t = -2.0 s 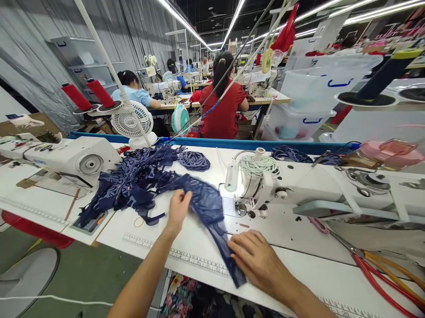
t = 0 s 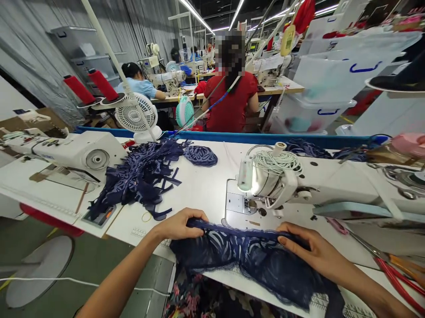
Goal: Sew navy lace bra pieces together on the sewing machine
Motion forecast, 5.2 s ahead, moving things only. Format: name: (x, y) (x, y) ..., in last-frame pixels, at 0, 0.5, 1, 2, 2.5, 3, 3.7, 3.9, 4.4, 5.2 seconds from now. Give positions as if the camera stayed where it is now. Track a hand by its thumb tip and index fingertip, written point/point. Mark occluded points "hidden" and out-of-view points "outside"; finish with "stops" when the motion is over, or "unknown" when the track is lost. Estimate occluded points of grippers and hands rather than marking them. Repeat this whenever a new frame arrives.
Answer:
navy lace bra: (242, 254) (246, 255) (251, 218) (254, 238) (252, 238) (252, 239) (252, 236) (254, 237) (255, 238) (262, 235)
pink thread snips: (337, 226) (337, 226) (337, 226) (337, 226) (337, 226) (337, 226) (337, 226) (339, 227) (348, 230) (283, 249)
left hand: (202, 232)/(207, 229) (212, 232)/(213, 231) (206, 228)/(219, 228) (270, 283)/(261, 247) (264, 278)/(263, 249) (264, 277)/(264, 249) (245, 227)/(239, 212) (247, 229)/(239, 224) (254, 233)/(244, 226) (264, 231)/(255, 230)
right hand: (278, 237)/(279, 241) (288, 246)/(284, 241) (329, 266)/(306, 253) (247, 220)/(249, 218) (246, 220)/(250, 218) (247, 220)/(251, 218) (311, 231)/(298, 225) (347, 240)/(334, 229) (355, 234)/(348, 231) (298, 261)/(289, 259)

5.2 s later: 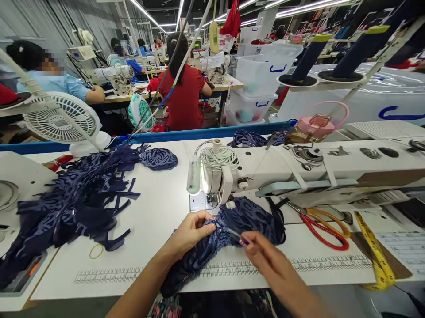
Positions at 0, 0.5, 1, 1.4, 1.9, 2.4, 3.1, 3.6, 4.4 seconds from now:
navy lace bra: (219, 230) (221, 226) (221, 226) (222, 227) (222, 227) (223, 229) (207, 222) (211, 225) (210, 230)
pink thread snips: (238, 236) (230, 235) (228, 233) (229, 235) (230, 235) (232, 236) (249, 199) (265, 201) (265, 201)
left hand: (220, 226)/(214, 226) (220, 225)/(216, 227) (220, 224)/(216, 226) (221, 225)/(217, 228) (221, 226)/(217, 229) (221, 226)/(217, 228) (199, 218)/(201, 213) (220, 253)/(217, 233) (217, 256)/(215, 236)
right hand: (250, 243)/(244, 242) (231, 240)/(236, 255) (230, 240)/(236, 256) (231, 240)/(238, 257) (232, 241)/(237, 256) (234, 241)/(239, 257) (248, 204)/(255, 206) (225, 230)/(211, 224) (220, 223)/(207, 218)

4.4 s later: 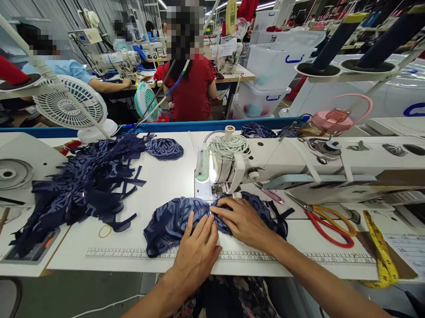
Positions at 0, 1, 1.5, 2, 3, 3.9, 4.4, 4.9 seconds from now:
navy lace bra: (214, 219) (210, 220) (212, 218) (184, 240) (166, 241) (189, 218) (184, 219) (185, 218)
left hand: (221, 243)/(219, 225) (220, 253)/(220, 229) (203, 218)/(208, 205) (180, 207)/(184, 210) (167, 215)/(168, 223) (208, 196)/(207, 194) (212, 216)/(213, 204) (213, 212)/(215, 202)
right hand: (224, 213)/(212, 208) (207, 205)/(216, 207) (229, 204)/(228, 205) unknown

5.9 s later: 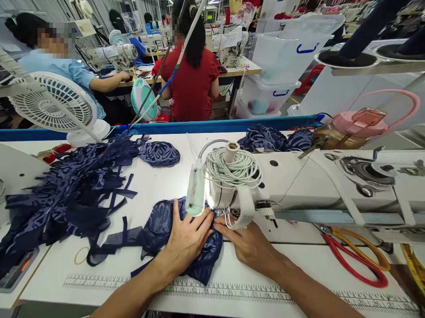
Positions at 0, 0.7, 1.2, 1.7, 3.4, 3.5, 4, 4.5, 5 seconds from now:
navy lace bra: (181, 237) (177, 227) (176, 223) (175, 217) outside outside outside outside (222, 254)
left hand: (211, 227)/(214, 218) (201, 223)/(212, 216) (199, 226)/(210, 221) (194, 218)/(209, 214) outside unknown

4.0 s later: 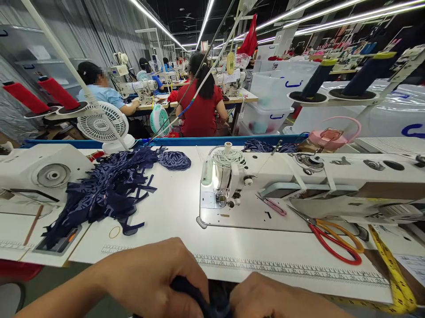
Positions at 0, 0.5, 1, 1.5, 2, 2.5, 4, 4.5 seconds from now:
navy lace bra: (209, 302) (193, 290) (225, 226) (225, 228) (225, 228) (224, 226) (223, 225) (225, 222)
left hand: outside (192, 267)/(190, 268) (207, 262)/(210, 240) (230, 266)/(226, 233) (239, 269)/(233, 238) (236, 263)/(233, 236) (230, 249)/(231, 232) (221, 231)/(226, 223)

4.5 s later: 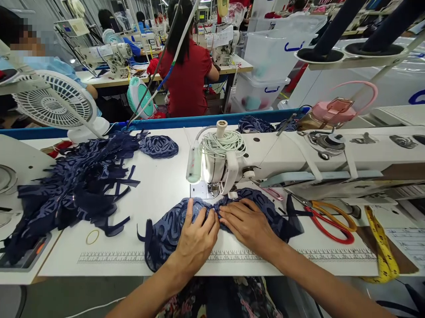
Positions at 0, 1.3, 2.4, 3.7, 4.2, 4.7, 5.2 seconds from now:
navy lace bra: (218, 216) (213, 218) (383, 313) hidden hidden hidden hidden
navy lace cup piece: (159, 146) (159, 146) (159, 146) (159, 146) (159, 146) (158, 146) (145, 144)
left hand: (214, 226)/(219, 216) (217, 238)/(219, 223) (301, 304)/(289, 284) (169, 271)/(172, 269) (87, 180)/(96, 176) (165, 150)/(162, 149) (136, 129)/(137, 133)
right hand: (224, 218)/(217, 215) (208, 202)/(214, 204) outside unknown

